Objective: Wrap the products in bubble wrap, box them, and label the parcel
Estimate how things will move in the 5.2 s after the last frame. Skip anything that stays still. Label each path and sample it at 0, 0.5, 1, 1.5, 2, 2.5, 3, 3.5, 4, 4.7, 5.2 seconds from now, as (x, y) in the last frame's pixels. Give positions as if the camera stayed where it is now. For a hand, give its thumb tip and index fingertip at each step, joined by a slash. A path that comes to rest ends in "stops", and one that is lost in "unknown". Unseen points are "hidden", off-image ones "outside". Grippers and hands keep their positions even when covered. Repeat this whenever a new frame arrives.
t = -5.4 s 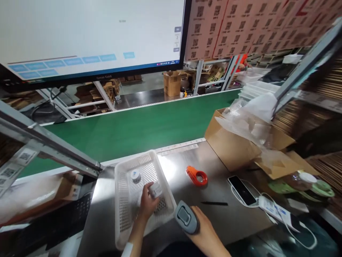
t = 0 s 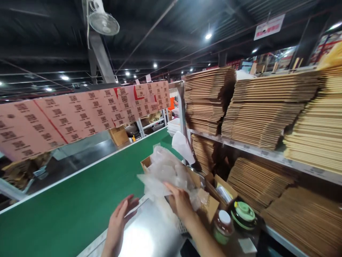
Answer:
wide bubble wrap sheet: hidden hidden hidden hidden (169, 181) (181, 194) (180, 189) (179, 193) (179, 212) (172, 220) (184, 193)
left hand: (128, 198)/(133, 196) (171, 205)/(171, 198) (173, 204)/(174, 204) (169, 209)/(173, 202) (165, 200)/(166, 186) (162, 189)/(159, 189) (153, 180)/(150, 183) (147, 189)/(141, 181) (161, 206)/(155, 201) (147, 199)/(147, 199) unknown
right hand: (170, 196)/(160, 184) (179, 208)/(171, 196) (159, 160)/(157, 151) (190, 187)/(185, 187) (188, 244)/(187, 243) unknown

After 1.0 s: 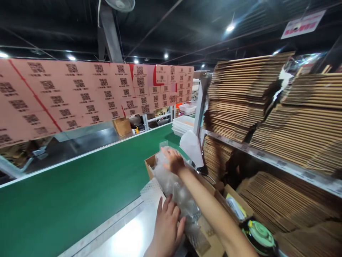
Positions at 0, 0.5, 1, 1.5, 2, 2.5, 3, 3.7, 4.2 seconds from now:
wide bubble wrap sheet: hidden hidden (175, 185) (192, 206) (192, 202) (193, 208) (187, 228) (181, 238) (196, 206)
left hand: (180, 216)/(182, 215) (176, 220)/(180, 212) (170, 209)/(172, 192) (170, 197)/(166, 195) (161, 187)/(156, 187) (153, 196)/(146, 183) (167, 217)/(160, 209) (153, 210)/(151, 206) unknown
right hand: (167, 160)/(165, 149) (200, 197)/(194, 196) outside unknown

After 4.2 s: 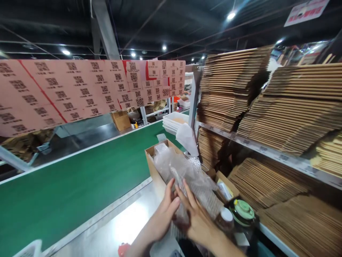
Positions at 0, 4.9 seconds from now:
wide bubble wrap sheet: (187, 187) (174, 194)
right hand: (180, 225)/(174, 187) (190, 199)/(175, 184)

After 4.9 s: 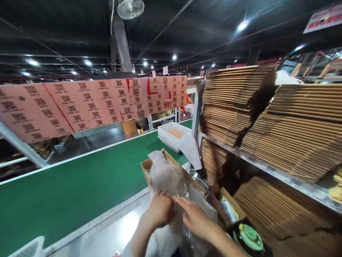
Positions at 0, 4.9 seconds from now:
wide bubble wrap sheet: (170, 207) (191, 181)
left hand: (171, 209)/(173, 209) outside

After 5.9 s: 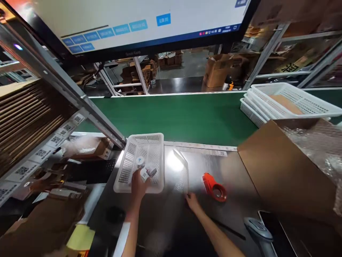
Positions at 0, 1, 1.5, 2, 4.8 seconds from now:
round white jar: (140, 162) (138, 156) (184, 191) (177, 183) hidden
small white-capped bottle: (152, 171) (164, 163) (197, 161) (187, 174) hidden
narrow bubble wrap strip: (182, 173) (183, 166) (183, 166) (183, 166) hidden
left hand: (147, 182)/(143, 174) (144, 156)/(135, 152) (188, 196)/(183, 190) (175, 190)/(176, 177) unknown
right hand: (182, 192)/(184, 198) (161, 168)/(163, 161) (196, 164)/(196, 163) (187, 178)/(186, 172) unknown

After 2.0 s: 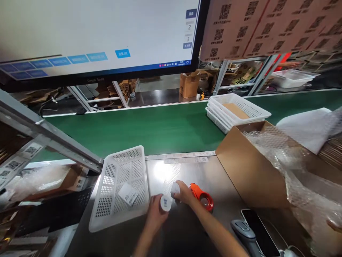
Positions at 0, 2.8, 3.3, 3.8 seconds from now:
wide bubble wrap sheet: (297, 171) (297, 171) (297, 171) (285, 169)

